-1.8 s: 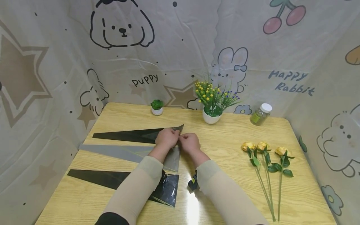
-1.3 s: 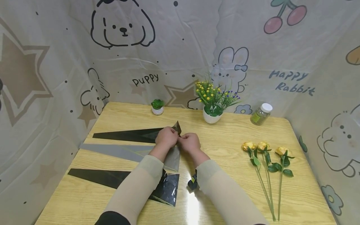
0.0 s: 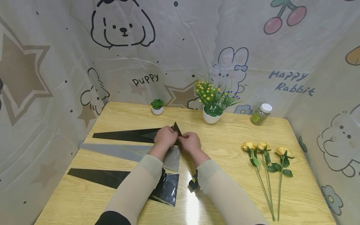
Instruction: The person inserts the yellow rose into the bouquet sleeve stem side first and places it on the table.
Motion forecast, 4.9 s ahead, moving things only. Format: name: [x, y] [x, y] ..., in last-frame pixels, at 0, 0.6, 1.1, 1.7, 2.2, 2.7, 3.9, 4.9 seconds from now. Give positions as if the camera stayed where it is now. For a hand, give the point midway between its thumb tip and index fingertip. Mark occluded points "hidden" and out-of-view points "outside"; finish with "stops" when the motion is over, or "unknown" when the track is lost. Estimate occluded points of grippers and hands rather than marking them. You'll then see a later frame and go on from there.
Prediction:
yellow rose: [255, 162] [255, 162] [255, 162] [254, 163] [243, 147] [220, 121] [192, 119] [193, 122]
right hand: [180, 138] [231, 138] [254, 163] [252, 164] [241, 144] [218, 122] [191, 118] [191, 121]

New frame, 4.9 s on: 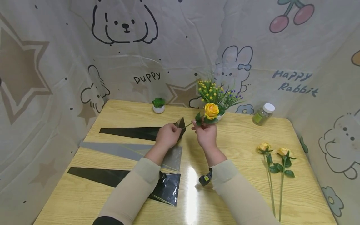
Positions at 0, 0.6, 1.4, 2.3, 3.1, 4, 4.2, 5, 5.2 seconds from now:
black bouquet sleeve: [146, 133] [147, 134] [151, 132] [153, 132] [155, 131] [155, 128] [154, 127] [147, 129] [147, 130]
yellow rose: [196, 122] [193, 124] [193, 124] [191, 125] [188, 129] [184, 127] [184, 127] [167, 131] [167, 131]
left hand: [179, 130] [181, 130] [182, 130] [184, 131] [187, 130] [188, 130] [182, 126] [168, 131] [167, 131]
right hand: [193, 121] [191, 124] [196, 117] [205, 115] [198, 126] [188, 129] [187, 128] [184, 138] [185, 140]

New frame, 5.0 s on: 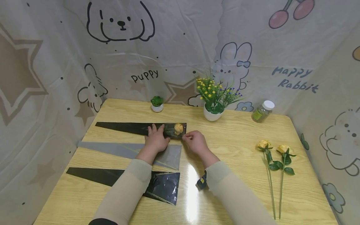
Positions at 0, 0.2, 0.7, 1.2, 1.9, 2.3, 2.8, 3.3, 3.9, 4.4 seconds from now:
gray bouquet sleeve: [134, 151] [134, 151] [134, 151] [136, 150] [140, 152] stops
left hand: [167, 130] [166, 130] [176, 152] [175, 156] [182, 149] [182, 145] [181, 146] [181, 147] [179, 148] [179, 150]
right hand: [183, 137] [184, 139] [200, 146] [192, 152] [183, 154] [183, 156] [184, 155] [182, 157] [185, 156] [206, 148]

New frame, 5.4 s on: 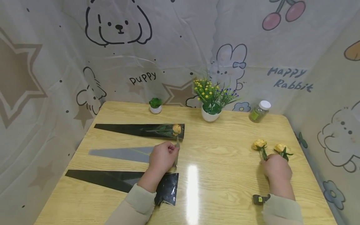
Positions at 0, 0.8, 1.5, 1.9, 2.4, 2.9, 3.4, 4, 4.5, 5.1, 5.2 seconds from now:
yellow rose: [264, 157] [229, 139] [203, 137] [200, 140] [195, 144] [190, 145] [191, 143] [188, 146] [187, 146] stops
left hand: [177, 149] [179, 149] [179, 149] [179, 148] [182, 147] [183, 146] stops
right hand: [261, 159] [228, 132] [207, 132] [202, 136] [197, 141] [192, 144] [207, 137] [204, 143] [203, 145] [198, 144] [196, 145]

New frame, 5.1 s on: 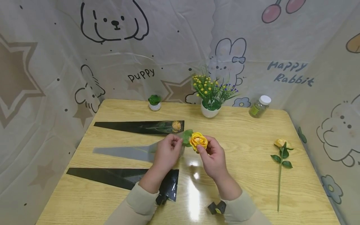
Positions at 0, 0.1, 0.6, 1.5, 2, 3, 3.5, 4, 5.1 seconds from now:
gray bouquet sleeve: [143, 153] [143, 153] [147, 151] [146, 151] [148, 146] [148, 146] [147, 148] [146, 149] [139, 148]
yellow rose: [184, 142] [184, 142] [186, 141] [188, 145] [184, 143] [171, 145] [170, 145] [168, 147] [164, 149]
left hand: [181, 141] [183, 141] [185, 143] [187, 145] [186, 144] [180, 144] [173, 145] [173, 145] [166, 147]
right hand: [197, 141] [195, 142] [193, 143] [190, 147] [187, 148] [188, 146] [191, 141] [191, 151] [180, 157]

